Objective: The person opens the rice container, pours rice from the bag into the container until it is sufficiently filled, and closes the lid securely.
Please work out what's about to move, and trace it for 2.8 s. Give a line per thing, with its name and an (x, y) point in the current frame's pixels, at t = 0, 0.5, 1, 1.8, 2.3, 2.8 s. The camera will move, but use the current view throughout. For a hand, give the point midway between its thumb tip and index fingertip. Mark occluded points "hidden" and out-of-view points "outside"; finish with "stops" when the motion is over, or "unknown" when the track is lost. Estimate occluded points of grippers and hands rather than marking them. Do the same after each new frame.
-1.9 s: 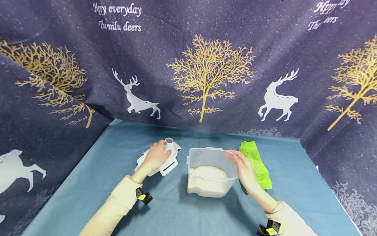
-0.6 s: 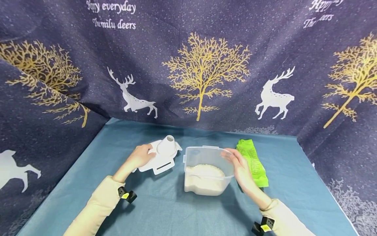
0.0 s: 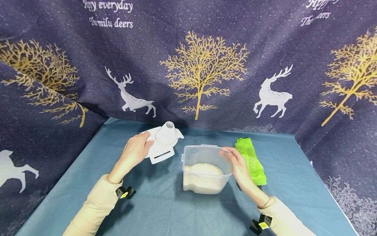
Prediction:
white lid with spout: (160, 142) (168, 132) (182, 140) (201, 153) (209, 159) (212, 161)
left hand: (150, 141) (157, 131) (170, 136) (190, 146) (202, 152) (207, 153)

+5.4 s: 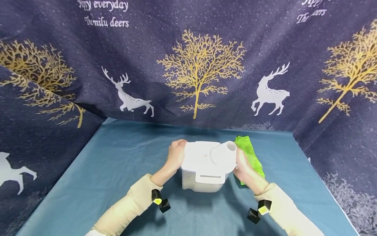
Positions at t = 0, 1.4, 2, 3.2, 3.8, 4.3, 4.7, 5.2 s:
white lid with spout: (209, 158) (209, 158) (209, 158) (207, 158) (205, 161) (205, 162) stops
clear plastic rice container: (205, 180) (205, 180) (205, 180) (204, 180) (201, 183) (200, 188) (202, 192) (203, 193)
left hand: (186, 145) (187, 146) (188, 146) (186, 145) (186, 157) (191, 172) (196, 184) (186, 193)
right hand: (229, 148) (228, 148) (229, 149) (230, 153) (226, 149) (222, 143) (215, 146) (212, 144)

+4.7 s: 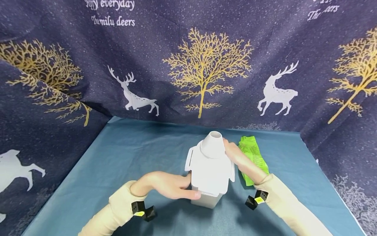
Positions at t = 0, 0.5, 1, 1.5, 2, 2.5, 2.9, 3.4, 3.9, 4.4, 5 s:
left hand: (201, 184) (191, 193) (185, 163) (191, 149) (198, 149) (194, 151) (194, 150) (195, 151) (197, 149) (197, 143) (197, 143)

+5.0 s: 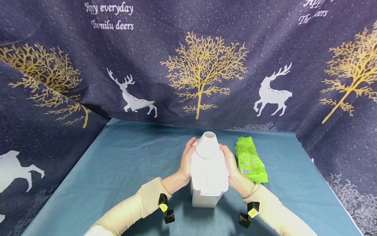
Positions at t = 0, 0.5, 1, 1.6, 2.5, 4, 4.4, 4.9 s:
white lid with spout: (209, 165) (209, 165) (210, 165) (208, 164) (208, 162) (209, 142) (209, 138) (209, 135)
clear plastic rice container: (206, 193) (206, 193) (206, 193) (206, 193) (206, 191) (206, 168) (207, 164) (207, 161)
left hand: (195, 143) (196, 144) (195, 145) (192, 156) (192, 155) (195, 135) unknown
right hand: (214, 149) (214, 149) (217, 150) (222, 156) (221, 154) (220, 137) (220, 135) (220, 132)

